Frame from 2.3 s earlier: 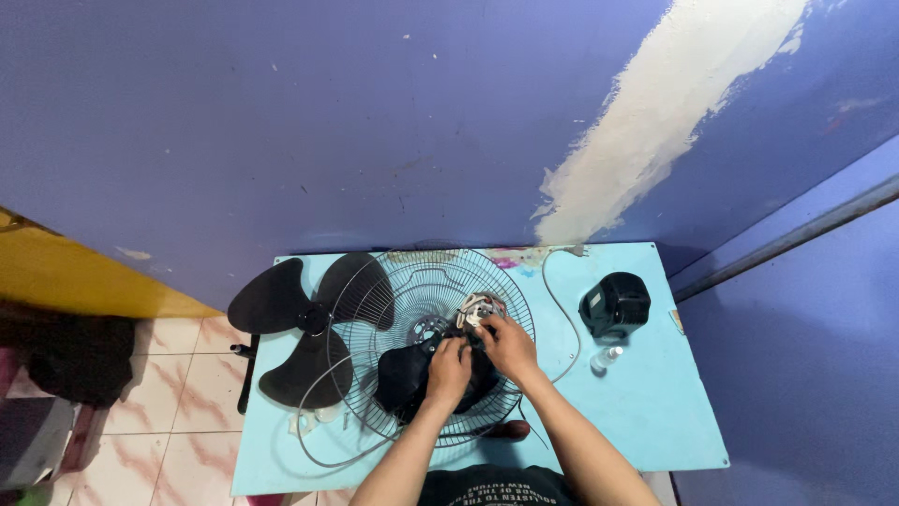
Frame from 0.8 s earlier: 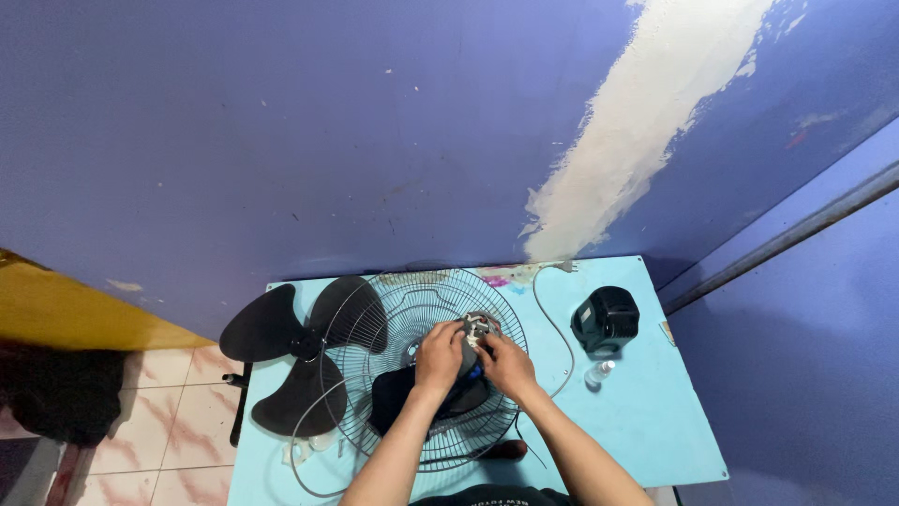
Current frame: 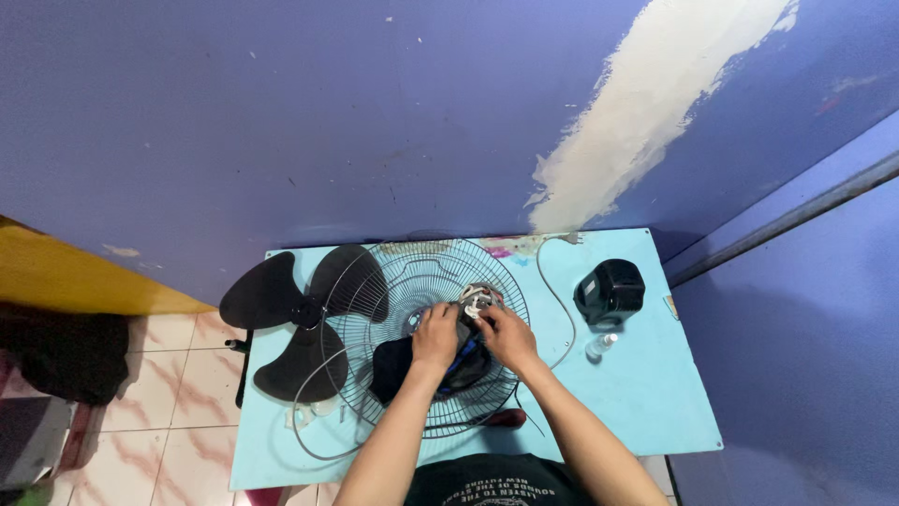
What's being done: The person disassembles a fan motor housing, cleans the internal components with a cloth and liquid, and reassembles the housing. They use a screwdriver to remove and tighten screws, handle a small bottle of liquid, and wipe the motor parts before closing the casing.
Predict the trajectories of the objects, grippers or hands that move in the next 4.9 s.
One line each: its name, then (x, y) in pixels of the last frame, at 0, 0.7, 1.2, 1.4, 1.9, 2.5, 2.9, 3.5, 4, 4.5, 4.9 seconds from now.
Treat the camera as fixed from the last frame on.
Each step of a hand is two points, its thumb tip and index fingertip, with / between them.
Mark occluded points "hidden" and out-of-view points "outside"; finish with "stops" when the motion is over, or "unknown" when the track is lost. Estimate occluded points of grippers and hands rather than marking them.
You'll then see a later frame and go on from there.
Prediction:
red-handled screwdriver: (499, 419) (499, 419) (499, 419) (499, 419) (499, 419) (499, 419) (499, 419) (499, 419) (499, 423) (571, 376) (572, 272)
dark grey and blue cloth: (449, 357) (453, 357) (453, 362) (452, 362) (446, 382) (456, 376) stops
left hand: (450, 319)/(456, 306) (450, 314)/(453, 302) (473, 309)/(463, 305) (473, 306)/(465, 297) (449, 359)/(443, 348) (475, 323)/(457, 304) (470, 321)/(457, 302) (467, 325)/(455, 305) (468, 324)/(457, 306) (469, 317)/(456, 303) (472, 312)/(457, 300)
right hand: (478, 323)/(481, 318) (476, 323)/(482, 317) (479, 325)/(480, 313) (478, 323)/(481, 314) (472, 323)/(477, 315) (480, 323)/(476, 308) (496, 324)/(498, 308) (541, 357)/(541, 352) (516, 432)/(509, 408) (580, 371)/(575, 351) (594, 259)/(595, 246)

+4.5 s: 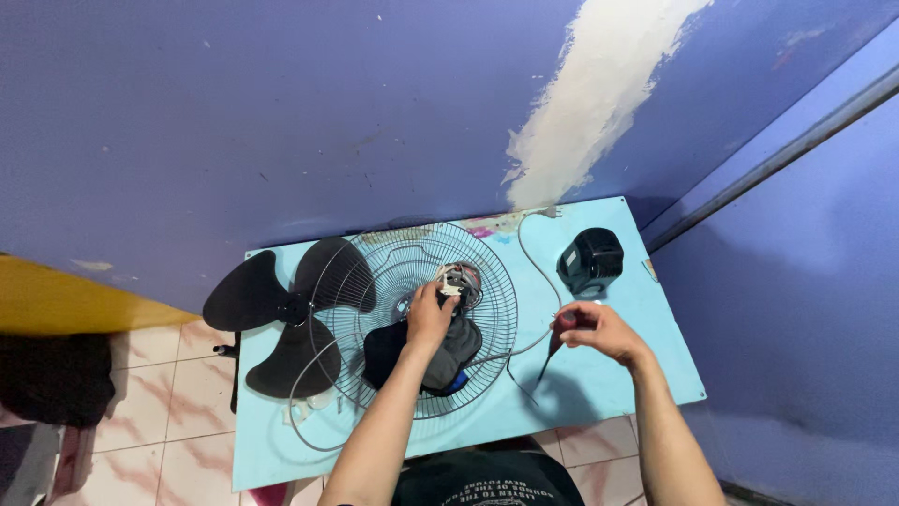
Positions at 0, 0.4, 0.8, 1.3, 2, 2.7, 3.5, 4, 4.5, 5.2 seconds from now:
red-handled screwdriver: (555, 342) (545, 238) (517, 224) (512, 219) (477, 205) (477, 206) (480, 206) (480, 205) stops
right hand: (566, 338)/(559, 320) (568, 226)/(568, 213) (535, 212)/(538, 201) (530, 205)/(532, 194) (482, 182)/(487, 161) (475, 185)/(485, 166) (479, 189)/(490, 167) (478, 204)/(501, 165) (480, 206)/(485, 186) (468, 226)/(474, 210)

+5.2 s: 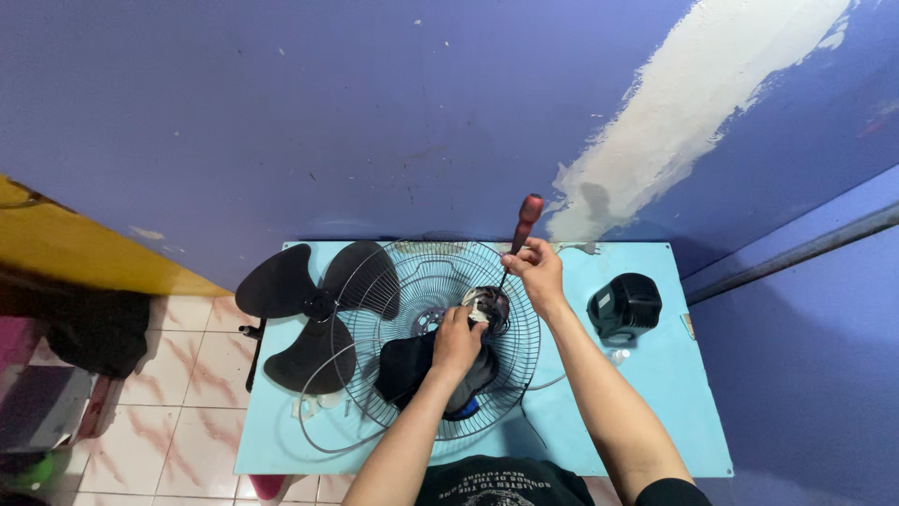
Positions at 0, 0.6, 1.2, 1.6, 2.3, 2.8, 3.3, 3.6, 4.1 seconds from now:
red-handled screwdriver: (521, 235) (518, 235) (526, 237) (529, 232) (487, 292) (497, 281) (561, 312) (553, 326) (571, 337)
right hand: (507, 256)/(515, 242) (508, 265)/(507, 252) (507, 272)/(503, 257) (507, 266)/(506, 253) (493, 317)/(497, 315) (499, 308)/(502, 311) (553, 333)/(556, 336) (549, 348)/(552, 349) (568, 361)/(575, 355)

